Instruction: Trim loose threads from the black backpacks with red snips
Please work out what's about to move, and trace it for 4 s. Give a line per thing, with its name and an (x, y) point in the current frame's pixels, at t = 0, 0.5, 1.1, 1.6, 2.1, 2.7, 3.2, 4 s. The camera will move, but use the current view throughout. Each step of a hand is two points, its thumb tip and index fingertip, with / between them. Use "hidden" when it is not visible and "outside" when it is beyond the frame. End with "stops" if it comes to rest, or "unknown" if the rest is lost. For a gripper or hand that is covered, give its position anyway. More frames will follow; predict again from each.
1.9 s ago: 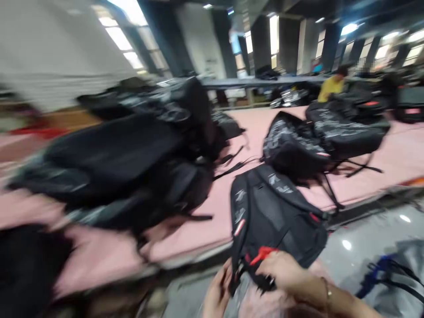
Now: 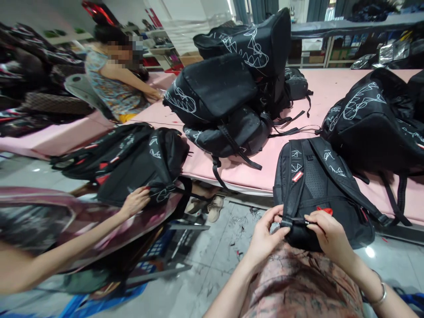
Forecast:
red thread snips: (311, 221) (306, 218) (303, 213) (288, 206) (291, 196) (293, 204) stops
left hand: (288, 229)/(284, 208) (289, 230)/(284, 209) (293, 223)/(284, 213) (260, 209)/(256, 196) (279, 208)/(275, 200) (271, 207)/(278, 209) stops
right hand: (312, 223)/(304, 221) (306, 223)/(299, 220) (295, 209)/(298, 208) (276, 198)/(280, 203) (284, 185)/(289, 193) (294, 207)/(290, 201) stops

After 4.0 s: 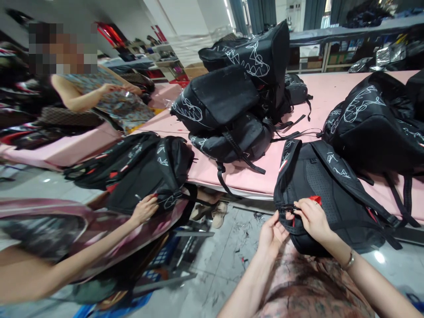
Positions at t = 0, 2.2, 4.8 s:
black backpack with white scribbles: (327, 200) (318, 187) (324, 171)
left hand: (279, 213)/(286, 213) (278, 240)/(279, 214) unknown
right hand: (299, 210)/(295, 206) (292, 203)/(292, 202) unknown

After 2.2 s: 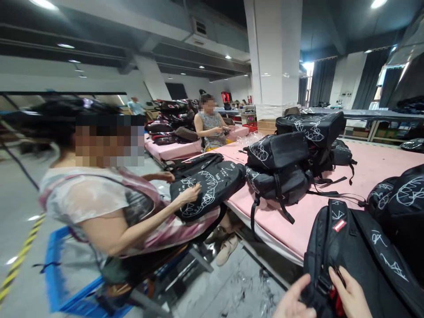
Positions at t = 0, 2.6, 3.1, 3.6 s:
black backpack with white scribbles: (361, 269) (371, 250) (371, 250) (349, 277)
red thread snips: (339, 292) hidden hidden outside

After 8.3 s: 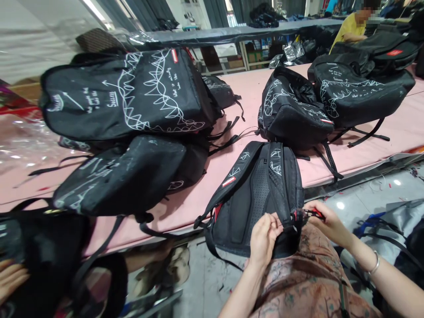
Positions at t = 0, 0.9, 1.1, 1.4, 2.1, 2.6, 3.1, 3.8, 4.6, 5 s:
red thread snips: (310, 213) (297, 222) (302, 213) (294, 210) (292, 211) (295, 211) (293, 212) (292, 223) (289, 214) (292, 214)
left hand: (270, 214)/(274, 227) (271, 207)/(270, 212) (273, 208)/(272, 211) (274, 209)/(270, 214) (275, 209)/(271, 214) (275, 208)/(271, 214) (275, 209)/(271, 214) (264, 199)/(262, 204) (271, 205)/(269, 200) (268, 207)/(262, 202)
right hand: (305, 223)/(301, 213) (295, 229)/(294, 217) (300, 216)/(299, 213) (292, 212)/(294, 212) (290, 215)/(291, 213) (294, 213)/(294, 212) (293, 212)/(293, 213) (287, 223)/(286, 219) (285, 214)/(285, 210) (284, 214)/(289, 217)

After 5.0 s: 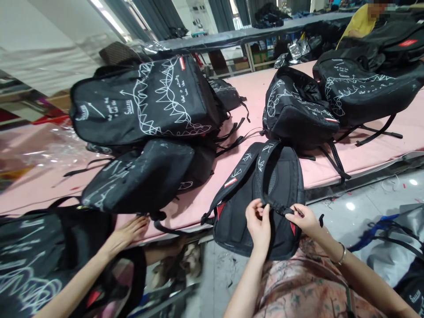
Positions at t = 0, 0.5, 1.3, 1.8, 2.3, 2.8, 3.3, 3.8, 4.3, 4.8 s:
red thread snips: (295, 215) (296, 219) (312, 217) (309, 221) (307, 219) (308, 220) (307, 223) (306, 222) (302, 220) (302, 221)
left hand: (271, 207)/(265, 203) (282, 212)/(282, 216) (292, 221)/(290, 221) (293, 224)/(292, 223) (293, 223)/(290, 222) (282, 211)/(274, 225) (283, 213)/(279, 226) (286, 216)/(277, 226) (286, 216)/(279, 225) (283, 221)/(280, 225)
right hand: (287, 215)/(293, 218) (288, 220)/(289, 219) (310, 219)/(307, 212) (307, 223)/(305, 223) (306, 221)/(303, 221) (306, 222)/(303, 218) (307, 227)/(304, 222) (305, 228)/(301, 221) (304, 224)/(297, 219) (295, 228)/(297, 219)

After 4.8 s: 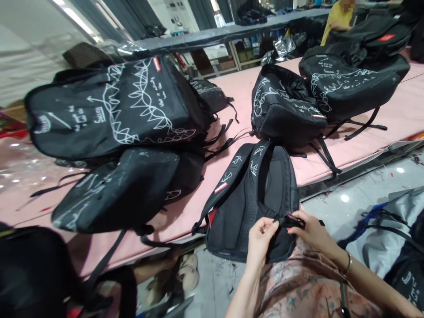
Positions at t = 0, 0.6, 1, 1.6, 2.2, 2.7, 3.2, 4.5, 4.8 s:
black backpack with white scribbles: (253, 201) (252, 206) (252, 207) (250, 207) (250, 207) (250, 208) (250, 206) (261, 208) (261, 210)
red thread snips: (296, 221) (298, 232) (300, 226) (310, 221) (293, 224) (294, 217) (295, 211) (314, 218) (304, 227)
left hand: (277, 222)/(274, 227) (254, 228)/(258, 224) (286, 247)/(299, 241) (264, 222)/(268, 226) (280, 227)/(283, 238) (281, 237)/(283, 243) (282, 229)/(284, 224) (197, 230)/(189, 227) (192, 231)/(201, 227)
right hand: (290, 229)/(291, 219) (296, 231)/(295, 234) (288, 226)/(292, 226) (305, 228)/(301, 221) (294, 228)/(290, 223) unknown

